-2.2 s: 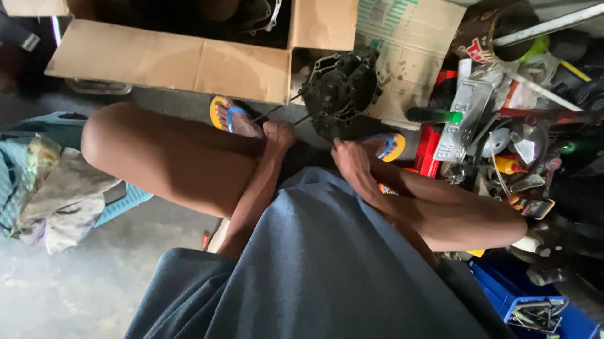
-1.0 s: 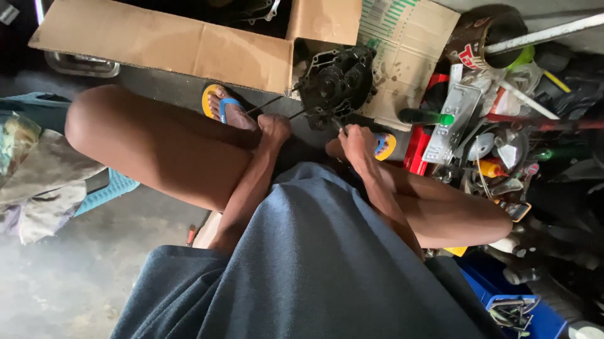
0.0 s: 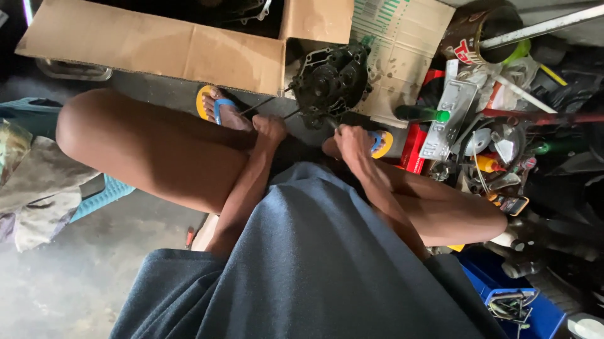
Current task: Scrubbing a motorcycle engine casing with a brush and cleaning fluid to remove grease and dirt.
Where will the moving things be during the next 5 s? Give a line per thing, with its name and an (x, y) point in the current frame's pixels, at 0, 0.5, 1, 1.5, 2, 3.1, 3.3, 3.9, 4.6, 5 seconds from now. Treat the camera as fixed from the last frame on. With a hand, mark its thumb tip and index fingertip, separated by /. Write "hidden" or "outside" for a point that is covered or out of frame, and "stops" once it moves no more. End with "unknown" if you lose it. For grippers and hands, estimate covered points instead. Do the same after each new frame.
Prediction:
small cleaning brush with dark handle and metal ferrule: (334, 124) (328, 128) (324, 128) (327, 136) (327, 126) (325, 125) (328, 132) (323, 124) (315, 120) (326, 128)
left hand: (275, 128)/(276, 130) (269, 122)/(269, 125) (278, 124)/(275, 130) (277, 130)/(274, 133) (271, 129)/(272, 133) (277, 130)/(273, 132) (276, 116)/(275, 114) (276, 131)/(273, 131) stops
right hand: (335, 133)/(340, 137) (332, 135)/(337, 138) (329, 139)/(334, 138) (328, 142)/(332, 144) (331, 133)/(335, 137) (330, 133)/(333, 134) (332, 138)/(334, 137) (327, 133)/(332, 134) (317, 129)/(315, 131) (323, 130)/(326, 136)

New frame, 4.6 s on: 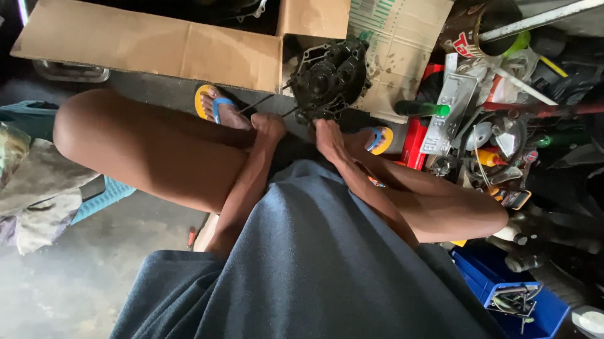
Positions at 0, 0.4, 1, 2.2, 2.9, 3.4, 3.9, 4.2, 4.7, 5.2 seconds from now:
small cleaning brush with dark handle and metal ferrule: (313, 120) (325, 127) (319, 127) (324, 131) (312, 128) (317, 125) (310, 126) (318, 126) (311, 124) (320, 131)
left hand: (273, 130)/(271, 131) (277, 129)/(275, 130) (275, 126)/(274, 130) (275, 127)/(272, 128) (275, 125)/(272, 126) (271, 126)/(274, 127) (270, 114)/(271, 116) (271, 123)/(270, 128) stops
right hand: (315, 128)/(314, 130) (322, 129)/(325, 135) (323, 130)/(322, 134) (324, 131)/(325, 138) (309, 138)/(311, 137) (316, 138)/(319, 128) (310, 139)/(312, 137) (317, 138)/(320, 131) (308, 132)/(311, 132) (317, 144)/(323, 139)

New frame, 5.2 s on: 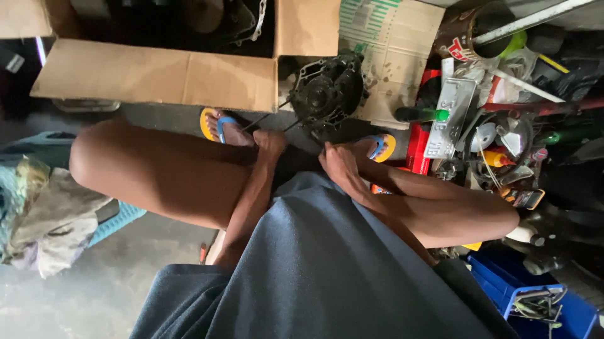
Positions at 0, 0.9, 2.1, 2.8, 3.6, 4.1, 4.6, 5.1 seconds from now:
small cleaning brush with dark handle and metal ferrule: (325, 142) (322, 144) (319, 136) (343, 140) (330, 140) stops
right hand: (322, 155)/(328, 150) (320, 151)/(326, 150) (317, 138)/(320, 146) (344, 145)/(346, 145) (333, 154)/(341, 152) (332, 153)/(340, 152) (328, 156)/(334, 154) (325, 152)/(329, 148)

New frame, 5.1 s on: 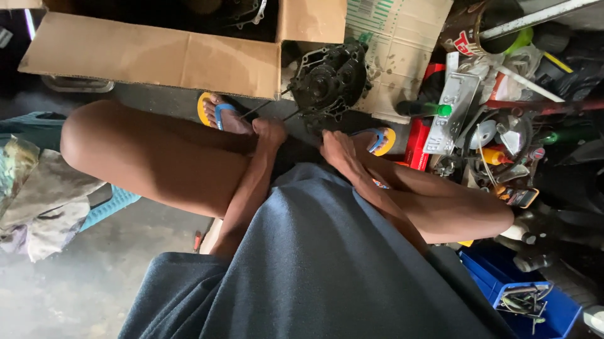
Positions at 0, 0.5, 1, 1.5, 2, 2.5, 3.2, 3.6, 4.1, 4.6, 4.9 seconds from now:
small cleaning brush with dark handle and metal ferrule: (323, 132) (324, 136) (324, 140) (323, 141) (325, 140) (334, 131) (327, 137) (321, 126) (321, 135) (337, 124) (347, 129)
left hand: (276, 135)/(272, 135) (274, 132)/(272, 135) (274, 131)/(272, 134) (276, 126)/(272, 130) (270, 121)/(270, 125) (272, 130)/(270, 132) (277, 134)/(268, 133) (276, 123)/(273, 129) (277, 120)/(275, 129) (273, 127)/(276, 130) (273, 129)/(271, 129)
right hand: (322, 143)/(326, 139) (326, 145)/(332, 148) (324, 150)/(332, 145) (331, 146)/(334, 148) (332, 151)/(335, 142) (344, 142)/(345, 142) (332, 148)/(337, 146) (329, 139)/(329, 131) (322, 147)/(329, 143) (335, 130)/(338, 129) (349, 134)/(350, 136)

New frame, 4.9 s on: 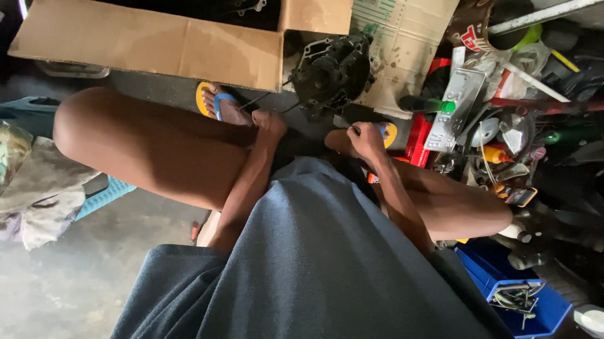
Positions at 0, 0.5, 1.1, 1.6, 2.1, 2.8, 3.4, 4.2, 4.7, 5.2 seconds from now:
small cleaning brush with dark handle and metal ferrule: (347, 125) (333, 123) (350, 120) (365, 117) (360, 114) (348, 114) (359, 108) (354, 117) (350, 114) (350, 110)
right hand: (349, 130)/(350, 132) (338, 137)/(343, 134) (353, 130)/(358, 132) (366, 123)/(366, 123) (362, 118)/(367, 121) (353, 131)/(355, 126) (366, 119)/(369, 117) (361, 126)/(363, 128) (353, 118)/(362, 119) (355, 115)/(362, 118)

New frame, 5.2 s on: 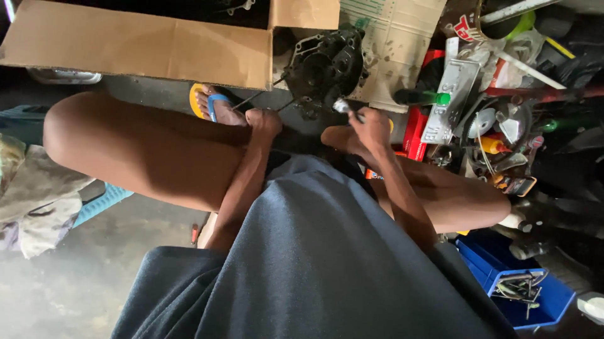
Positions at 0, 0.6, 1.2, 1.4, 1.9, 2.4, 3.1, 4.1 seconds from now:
small cleaning brush with dark handle and metal ferrule: (346, 109) (358, 107) (358, 108) (337, 119) (336, 124) (337, 122) (335, 123) (331, 115)
right hand: (351, 114)/(358, 116) (357, 115)/(370, 120) (359, 117)/(368, 118) (338, 129)/(350, 129) (338, 134)/(350, 134) (339, 132)/(349, 130) (339, 135)/(348, 132) (336, 127)/(344, 124)

